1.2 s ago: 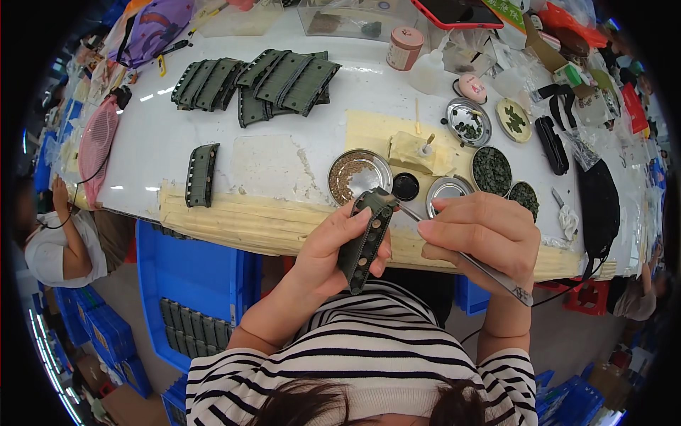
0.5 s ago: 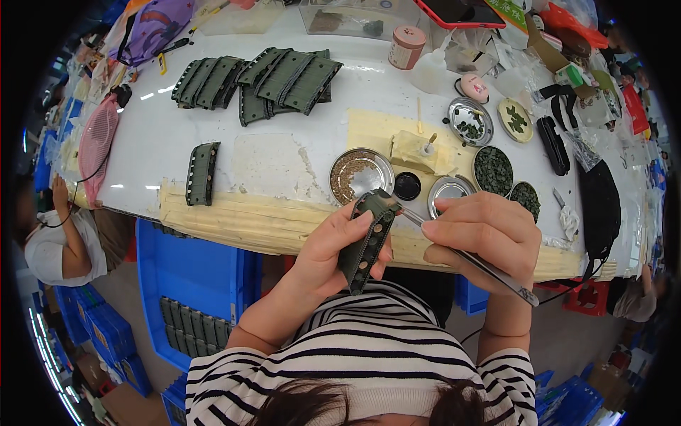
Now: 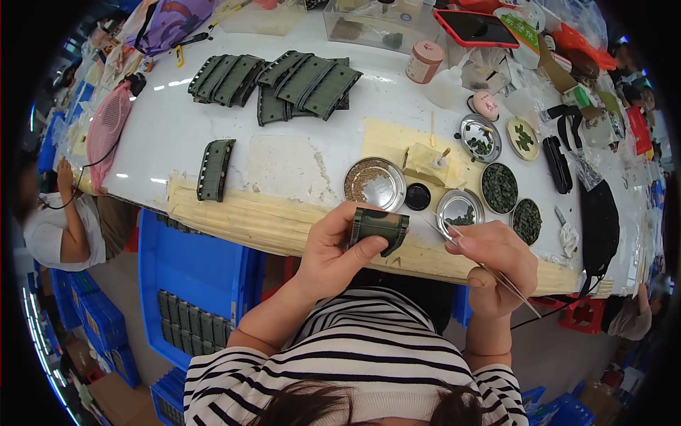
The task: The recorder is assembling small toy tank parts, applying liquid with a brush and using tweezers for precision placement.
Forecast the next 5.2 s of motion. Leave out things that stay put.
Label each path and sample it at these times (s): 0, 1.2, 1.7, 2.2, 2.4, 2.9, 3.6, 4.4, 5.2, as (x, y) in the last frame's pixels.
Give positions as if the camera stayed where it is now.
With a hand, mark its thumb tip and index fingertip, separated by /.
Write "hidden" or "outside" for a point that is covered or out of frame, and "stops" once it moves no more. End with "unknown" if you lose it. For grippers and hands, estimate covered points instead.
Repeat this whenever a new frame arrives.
dark green toy tank panel: (379, 229) (228, 161) stops
metal tweezers: (484, 266) (445, 273) (428, 281) (420, 282) (415, 279) (404, 281) (398, 300) stops
crumpled white tissue: (569, 239) (569, 239) (569, 239) (565, 236) (591, 228) (579, 220) stops
slim metal utility knife: (562, 218) (562, 218) (562, 218) (562, 218) (562, 218) (563, 225) (451, 274) (442, 271) (438, 273)
left hand: (379, 239)/(379, 216) (294, 208)/(283, 164) (422, 289)/(429, 307) (413, 288)/(421, 315) (407, 283)/(418, 313) (398, 273)/(427, 289) (394, 284)/(410, 308) (395, 285)/(403, 308) (394, 282)/(407, 300)
right hand: (448, 280)/(459, 244) (421, 277)/(427, 239) (434, 325)/(461, 255) (567, 245)/(569, 236) (590, 242)/(594, 233) (573, 239)/(573, 221) (468, 290)/(450, 262) (463, 289)/(442, 260) (462, 288)/(440, 261)

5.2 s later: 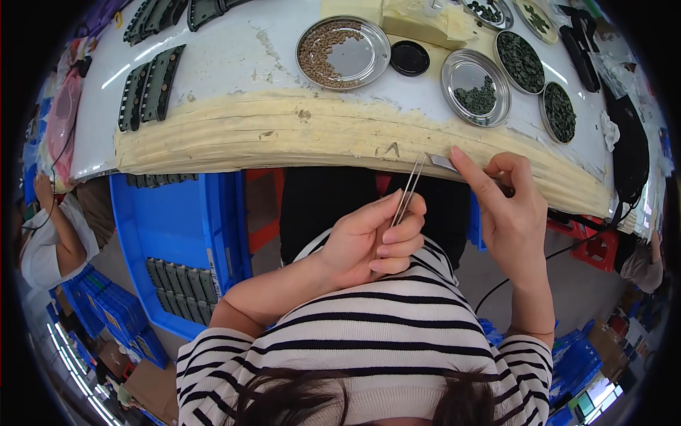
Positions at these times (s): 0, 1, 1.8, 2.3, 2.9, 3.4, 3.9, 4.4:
metal tweezers: (399, 213) (400, 207) (400, 209) (395, 212) (396, 212) (392, 213) (376, 166) (432, 175)
slim metal utility knife: (458, 167) (454, 162) (458, 161) (450, 164) (443, 164) (451, 167) (597, 148) (639, 142)
left hand: (395, 189)/(415, 212) (392, 181)/(416, 204) (392, 179)/(413, 201) (395, 174)/(406, 203) (393, 169)/(401, 208) (393, 167)/(397, 204) (363, 111)/(402, 143) (410, 89)/(454, 120)
right hand: (489, 196)/(456, 152) (485, 196)/(455, 151) (481, 195)/(456, 149) (479, 194)/(450, 151) (477, 194)/(446, 151) (476, 186)/(455, 148) (596, 162)/(598, 140) (415, 240)/(421, 207)

